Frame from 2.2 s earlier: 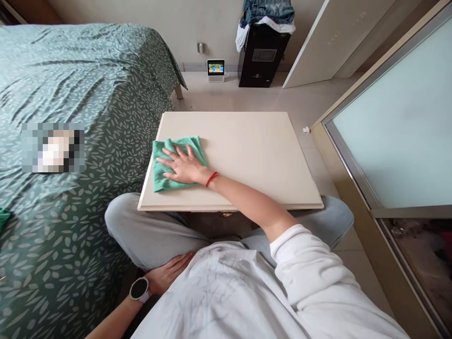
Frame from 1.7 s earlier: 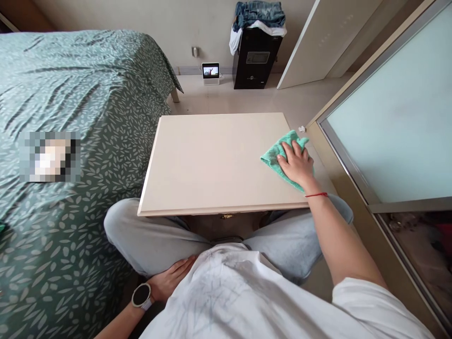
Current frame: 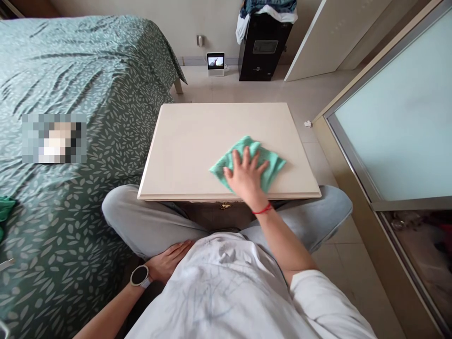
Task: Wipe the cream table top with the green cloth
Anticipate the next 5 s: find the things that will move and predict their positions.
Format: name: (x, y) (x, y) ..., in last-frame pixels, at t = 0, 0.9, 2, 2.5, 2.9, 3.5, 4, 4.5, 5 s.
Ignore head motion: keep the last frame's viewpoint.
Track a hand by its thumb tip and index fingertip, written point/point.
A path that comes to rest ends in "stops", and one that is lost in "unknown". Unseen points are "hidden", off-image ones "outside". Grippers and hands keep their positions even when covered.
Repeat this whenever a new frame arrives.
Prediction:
mint green cleaning cloth: (246, 165) (255, 179) (165, 177) (291, 172) (262, 154) (185, 149) (292, 147) (200, 142) (197, 131)
left hand: (182, 267)/(190, 250) (182, 262)/(192, 248) (179, 258)/(194, 244) (183, 262)/(192, 247) stops
right hand: (223, 167)/(232, 151) (236, 186)/(235, 167) (148, 191)/(141, 172) (271, 167)/(275, 153) (240, 153)/(248, 139) (170, 159)/(165, 144) (279, 138)/(286, 129) (180, 150)/(183, 132) (181, 137)/(179, 124)

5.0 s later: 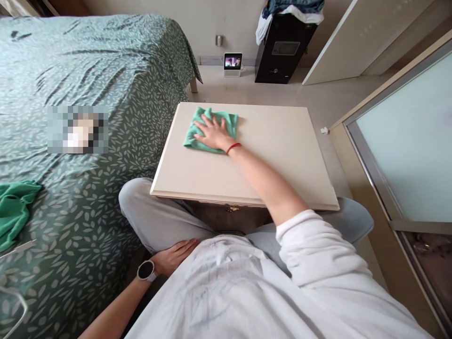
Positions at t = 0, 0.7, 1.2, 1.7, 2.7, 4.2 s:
mint green cleaning cloth: (211, 130) (298, 117) (212, 111) (197, 145) (182, 159) (182, 178)
right hand: (195, 135)/(194, 122) (287, 112)/(293, 106) (196, 115)/(198, 102) (185, 156)/(177, 144) (163, 171)/(164, 151) (169, 197)/(158, 176)

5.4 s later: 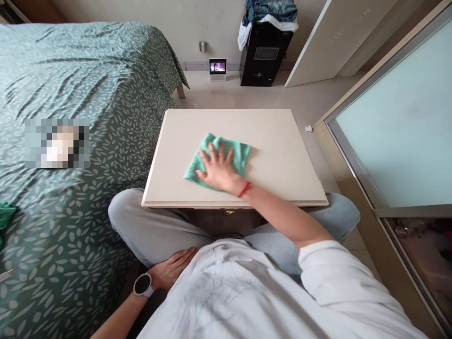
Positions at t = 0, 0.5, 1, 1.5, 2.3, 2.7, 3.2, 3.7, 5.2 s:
mint green cleaning cloth: (218, 162) (194, 167) (297, 159) (201, 149) (288, 142) (279, 126) (171, 149) (225, 117) (200, 131)
right hand: (197, 171)/(200, 151) (179, 181)/(169, 165) (285, 149)/(294, 141) (184, 158)/(182, 141) (270, 139)/(272, 128) (261, 123)/(268, 116) (156, 161)/(151, 147) (209, 118)/(210, 109) (185, 139)/(183, 127)

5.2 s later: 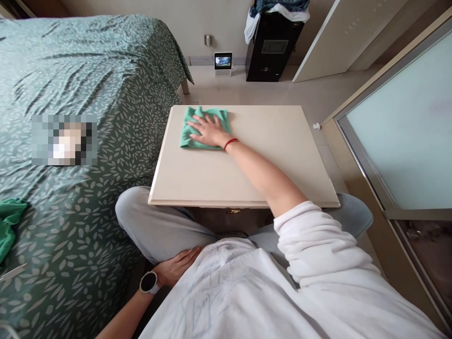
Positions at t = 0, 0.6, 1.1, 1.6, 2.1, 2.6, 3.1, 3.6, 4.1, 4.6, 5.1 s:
mint green cleaning cloth: (206, 128) (298, 134) (172, 154) (257, 137) (263, 152) (180, 184) (313, 177) (211, 193) (182, 152) (207, 122) (224, 188)
right hand: (190, 137)/(188, 124) (283, 121)/(294, 119) (154, 166)/(152, 151) (240, 140)/(240, 128) (241, 148)/(251, 138) (166, 199)/(158, 181) (298, 169)/(305, 159) (198, 207)/(187, 192) (174, 160)/(162, 152) (191, 130)/(191, 116) (219, 207)/(201, 198)

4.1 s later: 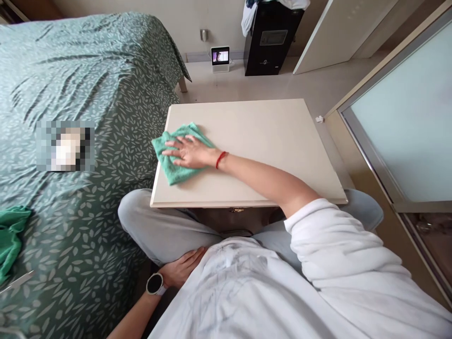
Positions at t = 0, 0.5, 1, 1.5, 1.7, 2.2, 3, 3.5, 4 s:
mint green cleaning cloth: (182, 153) (206, 121) (226, 188) (241, 108) (239, 113) (254, 186) (266, 120) (295, 180) (282, 108)
right hand: (175, 161)/(163, 154) (191, 129)/(190, 115) (222, 207)/(204, 198) (226, 107)/(225, 100) (226, 114)/(227, 104) (254, 203)/(232, 193) (251, 125)/(251, 112) (280, 185)/(269, 167) (267, 105)/(272, 97)

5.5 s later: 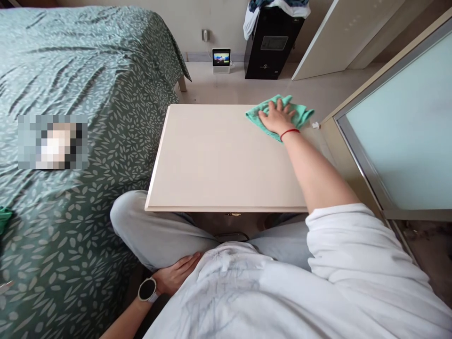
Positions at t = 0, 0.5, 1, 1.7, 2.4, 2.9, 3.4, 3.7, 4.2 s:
mint green cleaning cloth: (279, 116) (184, 119) (185, 192) (231, 128) (246, 137) (256, 140) (271, 165) (286, 116) (309, 160)
right hand: (256, 109)/(263, 102) (166, 128)/(169, 113) (192, 214)/(170, 218) (217, 131)/(218, 117) (239, 143)/(226, 133) (246, 146)/(239, 131) (261, 169)/(246, 156) (274, 108)/(275, 105) (301, 153)/(299, 142)

